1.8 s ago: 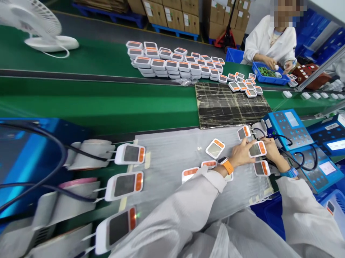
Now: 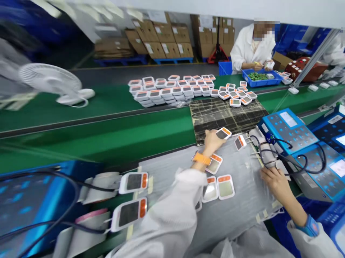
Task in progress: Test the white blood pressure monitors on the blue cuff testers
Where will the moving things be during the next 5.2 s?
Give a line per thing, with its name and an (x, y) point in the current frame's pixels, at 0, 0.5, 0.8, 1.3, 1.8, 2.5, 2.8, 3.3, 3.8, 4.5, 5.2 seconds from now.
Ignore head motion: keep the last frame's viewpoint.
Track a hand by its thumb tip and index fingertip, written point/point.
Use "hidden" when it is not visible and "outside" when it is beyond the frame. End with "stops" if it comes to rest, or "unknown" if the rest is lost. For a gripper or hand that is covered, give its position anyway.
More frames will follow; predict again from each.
white and orange blood pressure monitor: (224, 133) (248, 108) stops
white and orange blood pressure monitor: (214, 164) (219, 159) (243, 160) (244, 159) (245, 158) (245, 159) (245, 159) (246, 159) (249, 158) stops
white and orange blood pressure monitor: (225, 186) (225, 186) (225, 186) (225, 186) (225, 186) (225, 186) (225, 186) (225, 186) (228, 186) (254, 184) (254, 179)
left hand: (227, 141)/(221, 132) (221, 168)/(216, 155) (246, 169)/(241, 152) (248, 170)/(241, 154) (249, 169)/(244, 154) (251, 169)/(244, 154) (251, 169)/(245, 154) (249, 168)/(248, 154) (232, 191)/(223, 177) (253, 191)/(256, 174) (258, 189)/(250, 173)
right hand: (263, 175)/(258, 174) (260, 174)/(258, 172) (256, 154)/(252, 156) (250, 154)/(248, 156) (250, 154)/(249, 157) (253, 159)/(251, 161) (254, 159)/(251, 161) (254, 158)/(250, 162) (271, 172)/(264, 169) (261, 180)/(258, 175) (261, 172)/(258, 174)

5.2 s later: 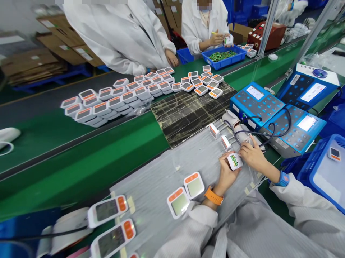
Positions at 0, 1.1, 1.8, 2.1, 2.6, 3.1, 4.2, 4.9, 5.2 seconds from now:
white and orange blood pressure monitor: (234, 161) (235, 161) (235, 161) (236, 161) (243, 155) (241, 157) stops
left hand: (241, 168)/(229, 157) (242, 168)/(232, 156) (244, 167)/(231, 156) (245, 167)/(232, 156) (249, 163)/(238, 148) (231, 181)/(228, 175) (230, 180)/(229, 174) (227, 178)/(225, 171) (231, 155)/(223, 140)
right hand: (239, 153)/(239, 155) (239, 152)/(240, 155) (242, 157)/(242, 160) (243, 157)/(242, 161) (249, 154)/(242, 154) (238, 152)/(244, 146) (229, 142)/(233, 139) (235, 138)/(235, 138) unknown

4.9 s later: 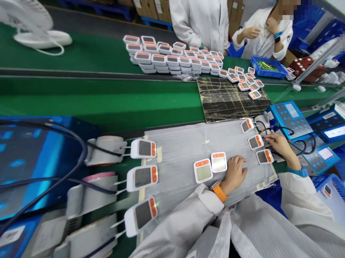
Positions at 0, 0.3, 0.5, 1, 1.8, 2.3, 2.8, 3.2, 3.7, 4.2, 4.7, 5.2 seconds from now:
left hand: (246, 168)/(247, 162) (255, 151)/(254, 136) (256, 150)/(252, 136) (256, 149)/(250, 136) (259, 145)/(249, 134) unknown

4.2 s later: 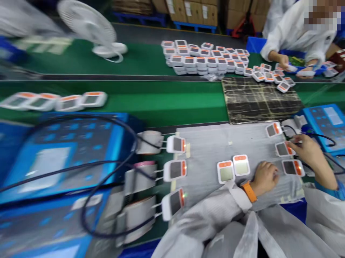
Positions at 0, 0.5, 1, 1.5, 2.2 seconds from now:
left hand: (278, 176)/(278, 174) (224, 180)/(222, 178) (170, 152)/(174, 146) (163, 150)/(169, 150) (165, 178)/(170, 175)
right hand: (283, 142)/(288, 141) (190, 154)/(185, 139) (178, 157)/(175, 139) (179, 158)/(175, 140) (182, 155)/(179, 139)

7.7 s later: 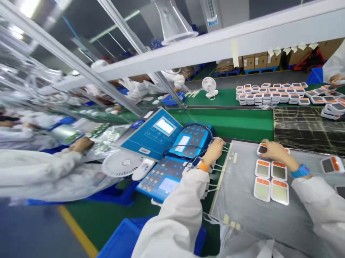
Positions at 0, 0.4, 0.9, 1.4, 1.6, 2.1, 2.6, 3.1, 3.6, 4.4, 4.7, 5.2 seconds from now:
white and orange blood pressure monitor: (263, 149) (233, 149) stops
white and orange blood pressure monitor: (285, 151) (285, 151) (285, 151) (285, 151) (285, 151) (285, 151) (285, 151) (285, 151) (284, 153) (233, 164) (231, 166) (230, 166)
left hand: (220, 148)/(225, 146) (225, 149)/(226, 150) (226, 146)/(226, 146) (226, 145)/(226, 147) (227, 146)/(227, 147) (227, 150)/(226, 150) (228, 150)/(227, 151) (227, 150)/(225, 151) (230, 157)/(231, 143) (222, 164)/(222, 164) stops
right hand: (259, 155)/(261, 145) (232, 143)/(230, 147) (233, 143)/(229, 147) (231, 144)/(228, 148) (231, 143)/(228, 149) (231, 143)/(228, 148) (230, 143)/(228, 148) (228, 144)/(227, 146) (273, 157)/(280, 149) (231, 156)/(226, 162) (231, 157)/(225, 165) (230, 156)/(224, 165)

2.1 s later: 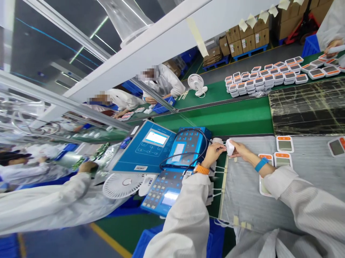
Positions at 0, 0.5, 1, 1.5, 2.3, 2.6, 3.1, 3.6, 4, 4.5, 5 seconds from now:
white and orange blood pressure monitor: (285, 144) (285, 144) (285, 144) (287, 144) (232, 167) (230, 168) (229, 168) (229, 168) (229, 168) (228, 168) (226, 169)
left hand: (226, 148)/(226, 149) (227, 149)/(226, 150) (226, 149)/(225, 150) (230, 155)/(229, 140) (223, 164)/(223, 164) (225, 164)/(224, 164) (225, 163)/(226, 165) (224, 171)/(225, 171) (225, 170)/(226, 171) (226, 170)/(227, 171) (226, 178)/(225, 160)
right hand: (229, 141)/(227, 146) (228, 141)/(226, 147) (226, 142)/(226, 144) (276, 147)/(282, 137) (231, 155)/(227, 162) (231, 155)/(226, 165) (230, 155)/(226, 164) (231, 156)/(225, 166) (230, 156)/(225, 166) (229, 157)/(225, 166) (221, 170)/(223, 165)

